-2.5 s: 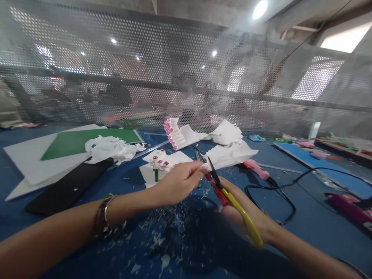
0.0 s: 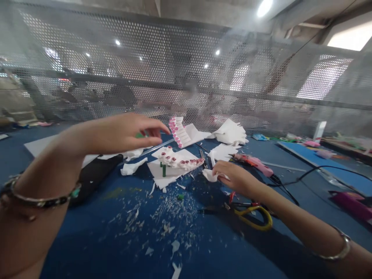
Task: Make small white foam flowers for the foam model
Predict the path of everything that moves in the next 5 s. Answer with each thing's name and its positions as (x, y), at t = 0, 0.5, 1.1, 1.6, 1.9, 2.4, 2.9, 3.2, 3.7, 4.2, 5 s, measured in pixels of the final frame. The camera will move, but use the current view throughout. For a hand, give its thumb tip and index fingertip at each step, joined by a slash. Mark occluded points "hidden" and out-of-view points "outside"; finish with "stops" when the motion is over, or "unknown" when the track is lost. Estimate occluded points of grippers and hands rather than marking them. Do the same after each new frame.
red and yellow scissors: (241, 212) (241, 212) (241, 212) (236, 207) (249, 199) (264, 200) stops
white tissue sheet: (212, 175) (227, 203) (206, 207) (156, 200) (169, 196) (179, 192) (189, 221) (190, 214) (184, 200) (184, 199) (193, 202)
left hand: (161, 145)/(168, 134) (210, 183)/(213, 179) (172, 176)/(161, 188) (154, 176)/(150, 184) (156, 167)/(159, 174) (164, 165)/(167, 173) (170, 235)/(181, 233) (171, 231)/(177, 230) (165, 219)/(159, 228) (163, 226)/(155, 229) (186, 224)/(181, 229)
right hand: (217, 176)/(212, 179) (215, 190)/(215, 183) (228, 198)/(236, 200) (235, 216)/(231, 214) (245, 195)/(244, 197) (203, 186)/(202, 187) (213, 222)/(208, 224) (212, 217)/(207, 218) (204, 205)/(210, 211) (205, 203)/(213, 207) (194, 246)/(194, 220)

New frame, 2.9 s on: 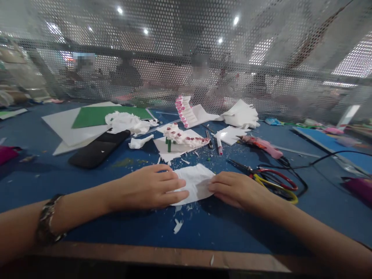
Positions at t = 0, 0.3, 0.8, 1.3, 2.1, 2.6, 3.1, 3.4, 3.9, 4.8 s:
white tissue sheet: (192, 184) (193, 179) (188, 167) (188, 167) (197, 169) (194, 164) stops
left hand: (174, 198)/(184, 198) (175, 196)/(180, 196) (169, 186)/(164, 193) (168, 192)/(161, 193) (189, 191)/(184, 196) (186, 193)/(178, 195) (184, 189)/(178, 194) (177, 189)/(182, 190) (181, 199)/(186, 194) (181, 189)/(178, 193)
right hand: (214, 192)/(210, 194) (214, 188)/(209, 189) (207, 178)/(213, 184) (208, 177)/(216, 182) (196, 209)/(196, 189) (191, 193)/(194, 197) (194, 192)/(196, 196) (198, 193)/(193, 193) (192, 196)/(192, 198) (194, 199)/(194, 197)

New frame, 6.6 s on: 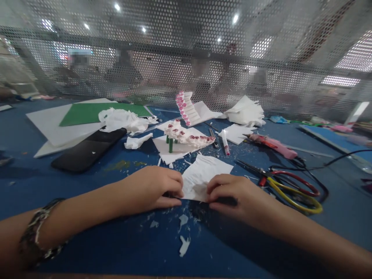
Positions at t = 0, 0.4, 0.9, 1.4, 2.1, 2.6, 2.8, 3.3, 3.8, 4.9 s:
white tissue sheet: (203, 176) (202, 172) (202, 171) (193, 187) (212, 179) (229, 169) (216, 177) (213, 176) (212, 175) (208, 175)
left hand: (179, 201)/(180, 203) (178, 199)/(180, 200) (181, 201)/(182, 197) (192, 186)/(187, 190) (206, 178)/(204, 179) (219, 174)/(219, 166) (213, 206)/(213, 190) (206, 199)/(205, 200) (212, 200)/(203, 204) (209, 210)/(208, 197)
right hand: (209, 204)/(207, 209) (197, 202)/(198, 200) (198, 195)/(198, 196) (204, 178)/(200, 173) (220, 188)/(210, 175) (237, 173)/(230, 178) (227, 208)/(220, 197) (222, 198)/(215, 192) (218, 197)/(219, 200) (215, 200)/(215, 202)

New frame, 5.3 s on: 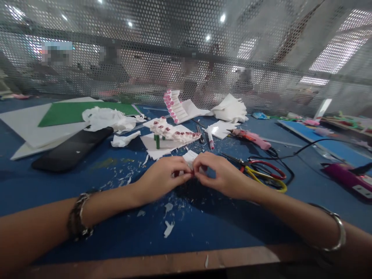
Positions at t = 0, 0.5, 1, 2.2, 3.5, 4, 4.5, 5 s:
white tissue sheet: (191, 161) (197, 165) (197, 167) (197, 166) (196, 166) (196, 166) (198, 165) (199, 161)
left hand: (191, 176)/(190, 181) (190, 189)/(193, 191) (191, 189)/(189, 191) (184, 183)/(192, 183) (186, 179)/(179, 182) (184, 179)/(186, 179) (190, 186)/(191, 187) (201, 184)/(195, 182)
right hand: (196, 173)/(195, 176) (203, 184)/(200, 188) (203, 190)/(200, 194) (204, 189)/(201, 191) (201, 183)/(203, 188) (205, 184)/(204, 186) (206, 188)/(204, 189) (207, 182)/(204, 184)

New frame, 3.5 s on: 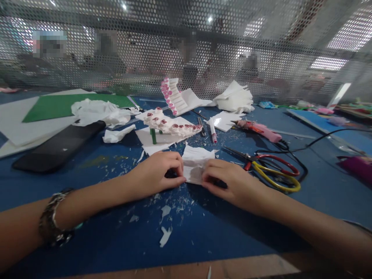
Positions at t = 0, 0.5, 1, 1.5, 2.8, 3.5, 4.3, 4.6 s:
white tissue sheet: (196, 163) (196, 162) (198, 162) (200, 158) (195, 180) (198, 184) stops
left hand: (185, 178)/(178, 181) (183, 178)/(186, 178) (189, 186)/(191, 186) (202, 183)/(195, 181) (200, 165)/(199, 168) (201, 164)/(198, 170) (200, 168)/(201, 174) (198, 171)/(201, 178)
right hand: (203, 182)/(204, 187) (206, 183)/(206, 185) (208, 188)/(205, 189) (209, 180)/(205, 183) (202, 176)/(199, 171) (200, 176)/(197, 171) (205, 171)/(204, 176) (205, 171)/(207, 175)

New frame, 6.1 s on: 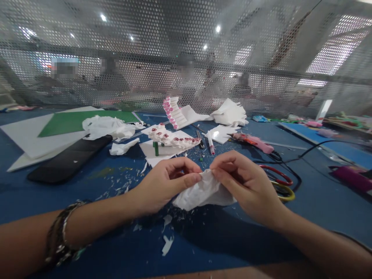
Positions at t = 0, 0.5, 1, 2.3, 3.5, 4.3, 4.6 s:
white tissue sheet: (204, 191) (206, 195) (204, 196) (210, 200) stops
right hand: (214, 171)/(211, 170) (208, 175)/(209, 185) (204, 191)/(199, 184) (212, 178)/(203, 177) (207, 184)/(203, 182) (209, 181)/(206, 186) (208, 182)/(209, 189)

